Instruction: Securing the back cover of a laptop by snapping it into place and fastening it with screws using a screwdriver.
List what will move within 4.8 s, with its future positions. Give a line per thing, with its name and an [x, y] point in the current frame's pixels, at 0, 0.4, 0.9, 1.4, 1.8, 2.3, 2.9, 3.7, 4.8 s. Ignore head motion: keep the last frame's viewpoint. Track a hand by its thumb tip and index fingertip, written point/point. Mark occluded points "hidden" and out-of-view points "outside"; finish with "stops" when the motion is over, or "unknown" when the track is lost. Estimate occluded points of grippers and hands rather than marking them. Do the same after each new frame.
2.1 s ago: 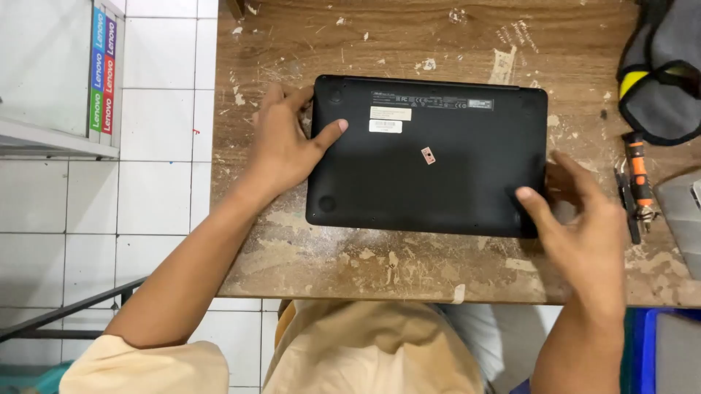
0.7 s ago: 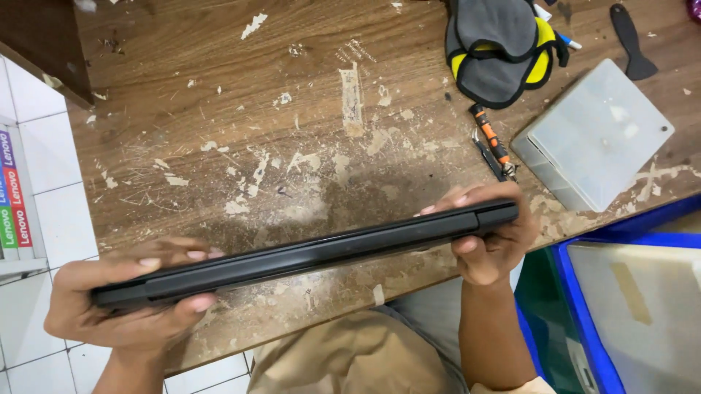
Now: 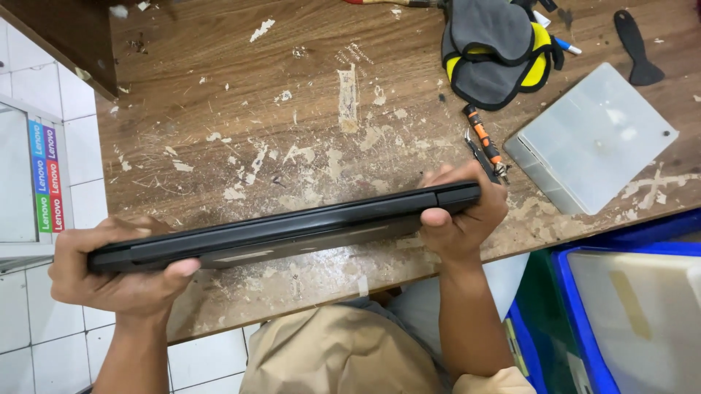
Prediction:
black laptop: [287, 233] [298, 230] [322, 231] [319, 222] [283, 206] [288, 202] [258, 195] [263, 197] [306, 192]
left hand: [191, 268]/[126, 240] [205, 261]/[147, 236] [211, 281]/[148, 256] [137, 269]/[157, 239] [99, 223]/[152, 217] [196, 217]/[151, 214] [201, 221]/[153, 220] [192, 221]/[159, 213] [188, 166]/[200, 190]
right hand: [430, 216]/[437, 194] [447, 211]/[439, 186] [429, 213]/[469, 179] [451, 197]/[473, 193] [449, 134]/[446, 143] [399, 170]/[430, 135] [204, 212]/[300, 192] [362, 167]/[407, 145] [425, 173]/[415, 182]

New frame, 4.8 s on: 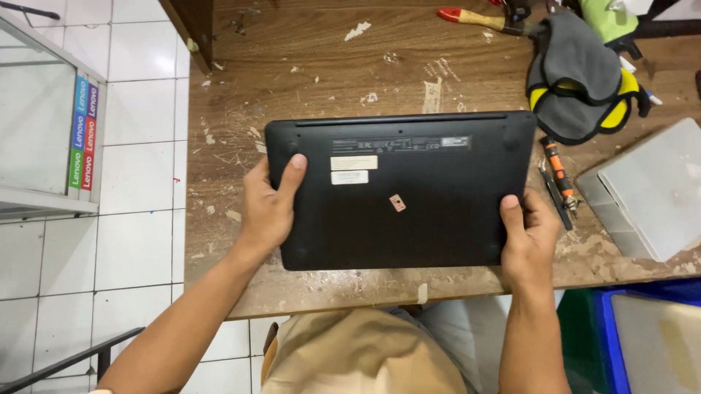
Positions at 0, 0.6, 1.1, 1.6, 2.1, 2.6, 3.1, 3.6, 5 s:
black laptop: [399, 192] [394, 202] [403, 174] [502, 141] [475, 202] [391, 234] [343, 224] [358, 227] [452, 243]
left hand: [302, 148]/[301, 172] [290, 140]/[297, 175] [264, 139]/[288, 163] [310, 181]/[314, 157] [273, 152]/[340, 137] [293, 231]/[334, 178] [255, 221]/[289, 192] [317, 240]/[313, 206] [435, 240]/[423, 225]
right hand: [514, 192]/[498, 199] [522, 187]/[495, 225] [550, 221]/[509, 187] [568, 172]/[599, 139] [516, 229]/[514, 156] [395, 255]/[382, 190] [341, 250]/[337, 197] [347, 240]/[359, 206] [469, 263]/[525, 214]

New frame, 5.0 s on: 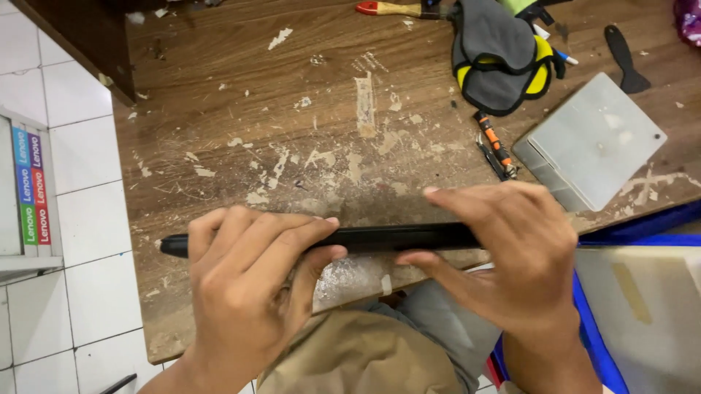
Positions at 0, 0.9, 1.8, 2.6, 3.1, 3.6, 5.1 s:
black laptop: [367, 238] [344, 244] [332, 228] [372, 199] [390, 199] [361, 195] [297, 174]
clear plastic screw organizer box: [589, 142] [589, 142] [589, 142] [589, 142] [589, 142] [589, 142] [587, 161]
left hand: [344, 238]/[333, 226] [478, 241]/[456, 230] [477, 234]/[454, 221] [464, 115]/[424, 127] [461, 88]/[405, 114] [436, 127]/[406, 135] [367, 158]/[367, 127]
right hand: [393, 252]/[432, 197] [506, 246]/[487, 224] [468, 245]/[458, 249] [501, 247]/[461, 225] [490, 257]/[475, 202] [458, 245]/[467, 209] [560, 204]/[577, 185]

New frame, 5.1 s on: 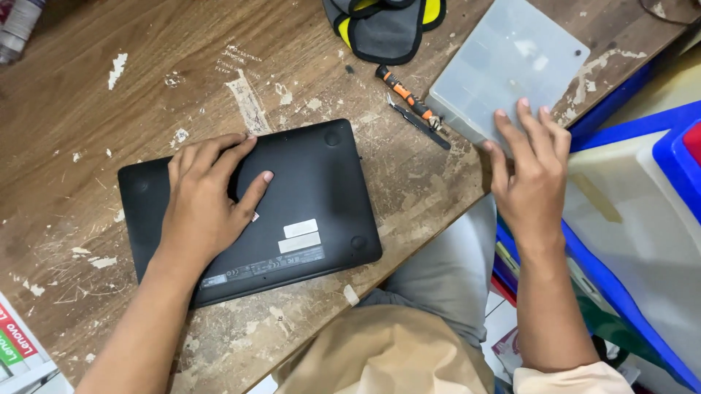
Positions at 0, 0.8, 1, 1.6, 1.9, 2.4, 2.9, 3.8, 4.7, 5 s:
clear plastic screw organizer box: [508, 74] [450, 124] [449, 128] [448, 126] [449, 124] [450, 127] [449, 132] [448, 115] stops
black tweezers: [418, 124] [418, 124] [418, 124] [418, 124] [418, 124] [418, 124] [418, 124] [418, 124] [380, 205] [394, 212]
left hand: [267, 176]/[252, 142] [203, 180]/[187, 160] [222, 184]/[204, 158] [350, 185]/[336, 172] [340, 175]/[339, 172] [343, 177]/[338, 176] [41, 125]/[30, 112] [373, 207]/[378, 184] [370, 201]/[374, 192] [364, 202]/[369, 198]
right hand: [490, 140]/[499, 114] [451, 197]/[448, 179] [449, 205]/[451, 185] [441, 203]/[468, 170] [443, 203]/[468, 170] [589, 39]/[600, 42] [538, 60]/[554, 44] [461, 221]/[465, 220] [396, 217]/[404, 205] [379, 210]/[390, 185]

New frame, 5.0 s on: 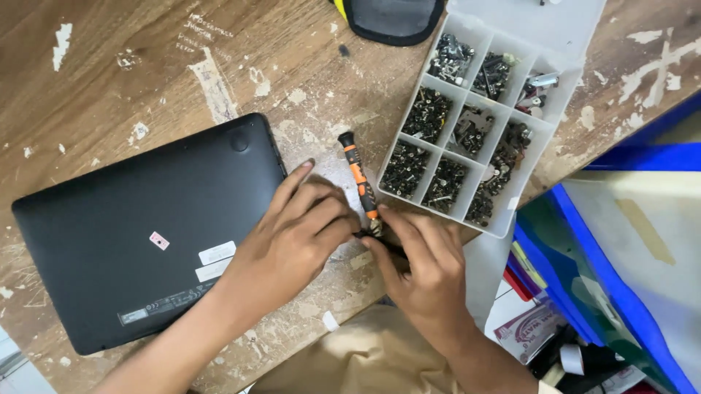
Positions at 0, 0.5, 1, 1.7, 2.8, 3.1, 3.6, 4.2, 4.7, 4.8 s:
orange and black screwdriver: [359, 180] [359, 180] [346, 178] [340, 198] [336, 261] [339, 252] [350, 252] [350, 255] [341, 235] [332, 216]
black tweezers: [383, 243] [283, 127] [250, 51] stops
left hand: [347, 229]/[353, 225] [254, 142]/[242, 134] [283, 261]/[263, 154] [266, 267]/[255, 191] [234, 258]/[231, 260] [217, 249]/[200, 253] [217, 250]/[218, 254] [221, 251]/[195, 229] [231, 254]/[196, 220] [213, 263]/[173, 205]
right hand: [366, 237]/[382, 208] [375, 238]/[382, 215] [340, 203]/[348, 177] [296, 216]/[318, 201] [290, 259]/[328, 254] [298, 257]/[337, 247] [317, 267]/[345, 239] [314, 268]/[343, 241] [293, 243]/[329, 227] [275, 222]/[324, 194]

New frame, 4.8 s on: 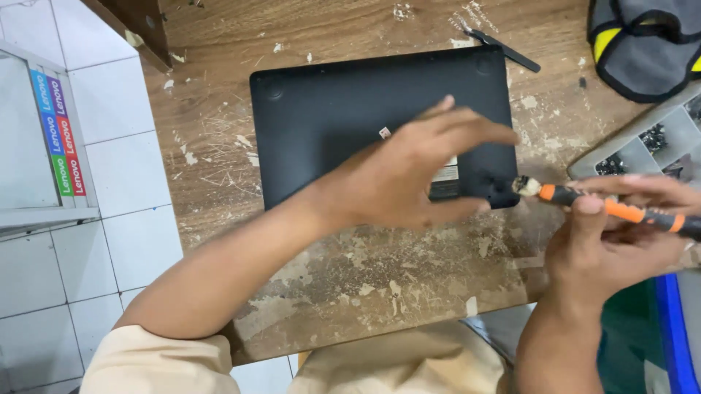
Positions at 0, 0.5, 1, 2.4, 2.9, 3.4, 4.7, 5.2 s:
orange and black screwdriver: [613, 208] [441, 36] [450, 67] [414, 116] [400, 101] [396, 104] [390, 110] [390, 111]
left hand: [487, 207]/[517, 143] [388, 95]/[359, 59] [395, 86]/[385, 65] [279, 65]/[312, 87] unknown
right hand: [584, 193]/[631, 186] [423, 38]/outside [436, 86]/[490, 12] [403, 137]/[434, 97] [408, 133]/[409, 70] [403, 128]/[404, 75] [393, 131]/[391, 78] [391, 130]/[395, 86]

